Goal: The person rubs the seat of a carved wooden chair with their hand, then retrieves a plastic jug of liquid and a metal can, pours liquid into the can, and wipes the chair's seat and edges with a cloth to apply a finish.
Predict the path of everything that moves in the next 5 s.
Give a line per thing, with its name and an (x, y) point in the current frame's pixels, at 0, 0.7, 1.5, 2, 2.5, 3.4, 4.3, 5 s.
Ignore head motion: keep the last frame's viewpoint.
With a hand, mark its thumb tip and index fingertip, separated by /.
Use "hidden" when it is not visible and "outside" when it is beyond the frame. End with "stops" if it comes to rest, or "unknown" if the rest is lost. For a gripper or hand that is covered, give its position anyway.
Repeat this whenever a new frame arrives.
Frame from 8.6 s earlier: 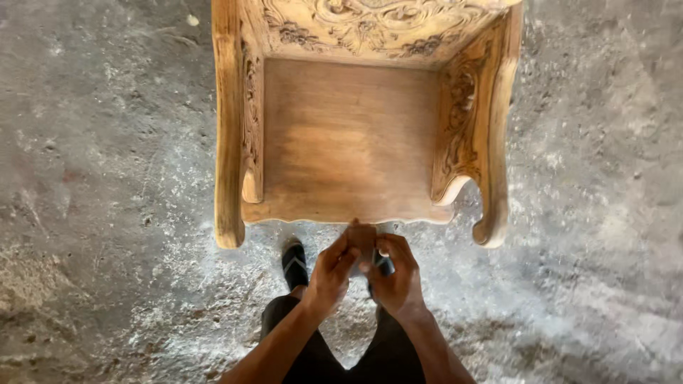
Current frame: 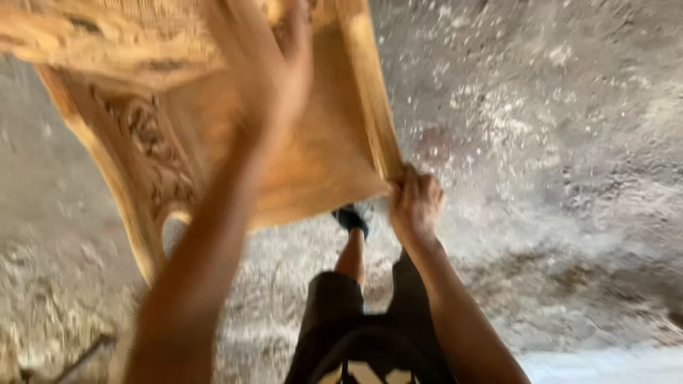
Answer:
folded brown sandpaper: (409, 173) (402, 180) (405, 191) (399, 130) (404, 122) (376, 65) (390, 144) (390, 113)
right hand: (392, 172)/(402, 161) (395, 177)/(390, 169) (398, 182)/(399, 173) (386, 106)/(391, 103) (388, 119)/(395, 121) (358, 31)/(375, 32) (384, 132)/(389, 134) (383, 110)/(391, 118)

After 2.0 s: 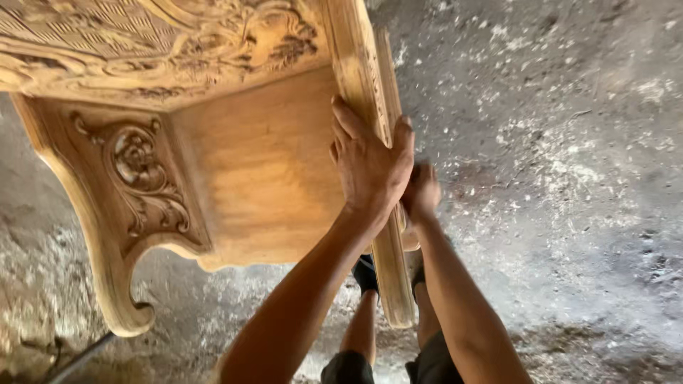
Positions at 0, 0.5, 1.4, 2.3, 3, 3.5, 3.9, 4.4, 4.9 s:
folded brown sandpaper: (417, 171) (425, 163) (393, 94) (407, 184) (410, 148) (413, 162) (415, 142) (397, 54) (399, 86)
left hand: (401, 124)/(331, 101) (397, 120)/(331, 96) (383, 111)/(374, 103) (380, 107)/(371, 104) (388, 110)/(376, 109) (393, 113)/(380, 111) (392, 112)/(381, 108) (390, 117)/(381, 109) (390, 116)/(378, 113)
right hand: (404, 142)/(411, 138) (405, 157)/(414, 160) (373, 54)/(397, 54) (401, 170)/(408, 171) (401, 144)/(411, 154) (402, 133)/(413, 137) (400, 110)/(410, 116) (385, 46)/(397, 53) (380, 74)/(388, 75)

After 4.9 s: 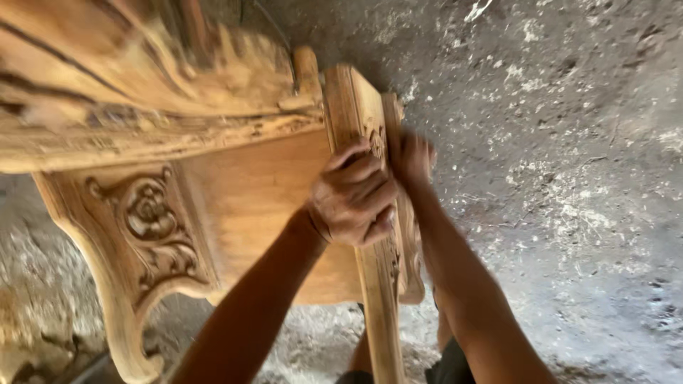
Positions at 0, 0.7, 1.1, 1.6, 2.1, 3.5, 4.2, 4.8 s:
folded brown sandpaper: (406, 141) (425, 263) (445, 358) (405, 347) outside (433, 220) (426, 251) (423, 224)
left hand: (392, 205)/(380, 199) (388, 260)/(362, 226) outside/(377, 364) (384, 381)/(383, 367) outside/(372, 381) (343, 239)/(311, 223) stops
right hand: (387, 130)/(395, 128) (421, 259)/(429, 252) (439, 347)/(448, 342) (403, 355)/(401, 339) (440, 375)/(432, 358) (419, 233)/(441, 228) (412, 249)/(434, 253) (419, 232)/(441, 239)

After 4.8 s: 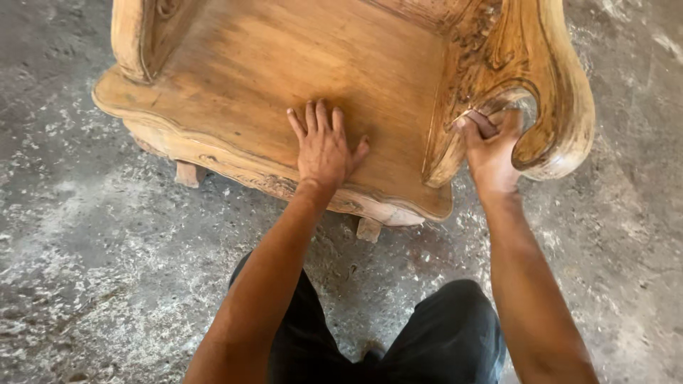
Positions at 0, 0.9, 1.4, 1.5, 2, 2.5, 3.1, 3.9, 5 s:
folded brown sandpaper: (477, 123) (473, 163) (489, 140) (489, 135) (498, 107) (467, 156) (480, 152) (491, 220) (410, 256)
left hand: (366, 137)/(333, 104) (365, 142)/(334, 109) (368, 141)/(336, 111) (368, 142)/(337, 112) (368, 142)/(337, 111) (368, 141)/(338, 111) (370, 140)/(340, 110) (375, 144)/(366, 118) (429, 279)/(421, 248)
right hand: (458, 142)/(483, 148) (473, 145)/(476, 149) (480, 135)/(485, 142) (482, 125)/(488, 134) (483, 103)/(497, 108) (466, 150)/(478, 161) (475, 141)/(488, 119) (499, 223)/(488, 209) (439, 253)/(443, 255)

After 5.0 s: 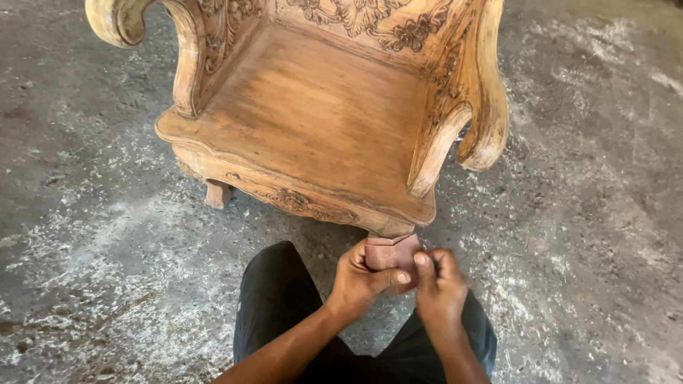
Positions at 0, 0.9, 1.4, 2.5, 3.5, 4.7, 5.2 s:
folded brown sandpaper: (392, 256) (511, 110) (499, 98) (557, 156) (464, 196) (529, 188) (491, 176)
left hand: (406, 273)/(401, 249) (480, 137)/(488, 106) (502, 162)/(507, 128) (503, 84)/(489, 81) (505, 101)/(495, 100) (521, 94)/(512, 94) (530, 86)/(516, 91)
right hand: (418, 253)/(423, 256) (516, 100)/(499, 100) (508, 95)/(485, 96) (542, 164)/(539, 140) (473, 188)/(480, 165) (481, 195)/(493, 172) (456, 194)/(469, 180)

